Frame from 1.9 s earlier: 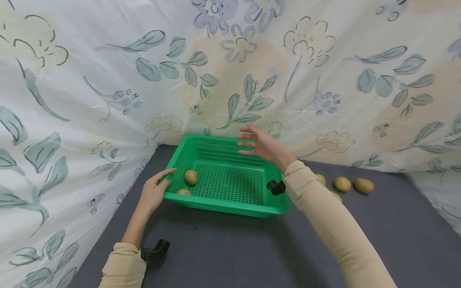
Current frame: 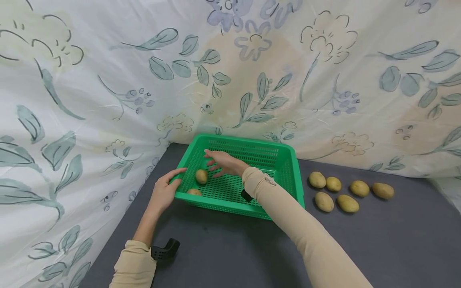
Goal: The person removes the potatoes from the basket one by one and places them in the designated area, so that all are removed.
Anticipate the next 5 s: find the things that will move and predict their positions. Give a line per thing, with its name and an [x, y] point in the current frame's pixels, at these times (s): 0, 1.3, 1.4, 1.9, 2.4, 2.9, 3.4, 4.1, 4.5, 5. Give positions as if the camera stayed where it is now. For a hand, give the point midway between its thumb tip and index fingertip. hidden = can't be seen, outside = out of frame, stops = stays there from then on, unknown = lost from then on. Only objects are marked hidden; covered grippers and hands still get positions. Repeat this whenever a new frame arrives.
small round potato: [202, 177] [202, 177] [202, 176] [202, 176] [210, 169] [218, 155] [234, 143] [249, 137] [264, 136] [288, 137]
right hand: [205, 153] [200, 170] [200, 172] [200, 173] [207, 166] [217, 150] [234, 137] [251, 131] [266, 130] [291, 132]

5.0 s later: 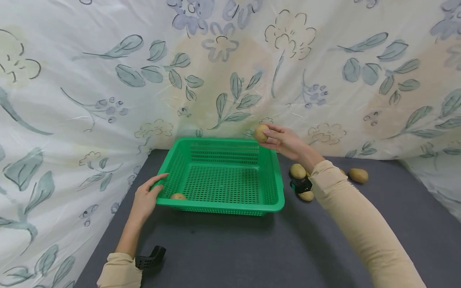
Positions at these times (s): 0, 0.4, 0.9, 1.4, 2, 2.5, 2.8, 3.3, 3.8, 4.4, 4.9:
small round potato: [261, 134] [274, 138] [298, 146] [328, 163] [349, 184] [349, 192] [349, 193] [347, 191] [343, 190] stops
right hand: [265, 128] [278, 132] [303, 141] [335, 158] [357, 180] [353, 186] [351, 186] [348, 183] [351, 181] [365, 177] [375, 170]

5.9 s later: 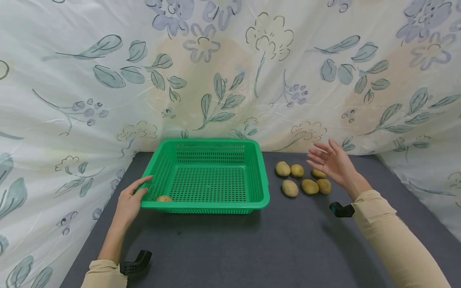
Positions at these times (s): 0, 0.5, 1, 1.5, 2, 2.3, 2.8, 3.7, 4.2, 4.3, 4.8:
right hand: [323, 141] [292, 132] [265, 119] [240, 110] [217, 112] [203, 121] [186, 138] [159, 178] [157, 191] stops

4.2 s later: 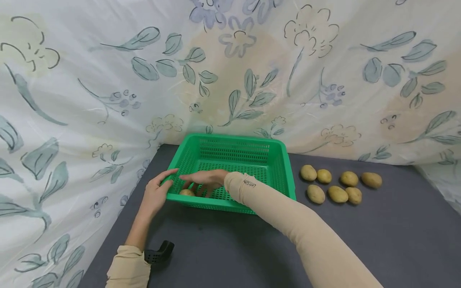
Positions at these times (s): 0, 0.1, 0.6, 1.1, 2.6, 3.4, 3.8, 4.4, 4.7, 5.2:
oval yellowish potato: [187, 193] [187, 193] [187, 193] [193, 193] [219, 168] [243, 151] [264, 146] [295, 144] [317, 144] [346, 154]
right hand: [182, 185] [181, 186] [183, 188] [184, 195] [219, 163] [245, 145] [265, 139] [299, 136] [322, 138] [355, 147]

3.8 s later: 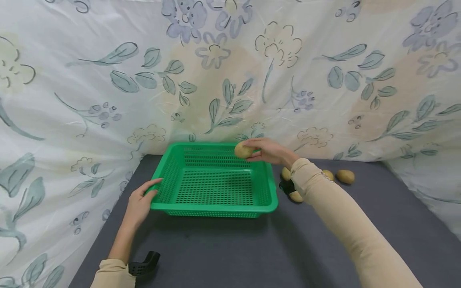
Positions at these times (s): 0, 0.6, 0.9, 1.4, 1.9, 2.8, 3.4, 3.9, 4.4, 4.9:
oval yellowish potato: [244, 150] [272, 146] [293, 146] [319, 153] [330, 160] [347, 180] [349, 186] [350, 189] [354, 193] [357, 194]
right hand: [245, 143] [275, 139] [296, 139] [325, 146] [338, 153] [351, 175] [359, 183] [356, 186] [366, 188] [385, 187]

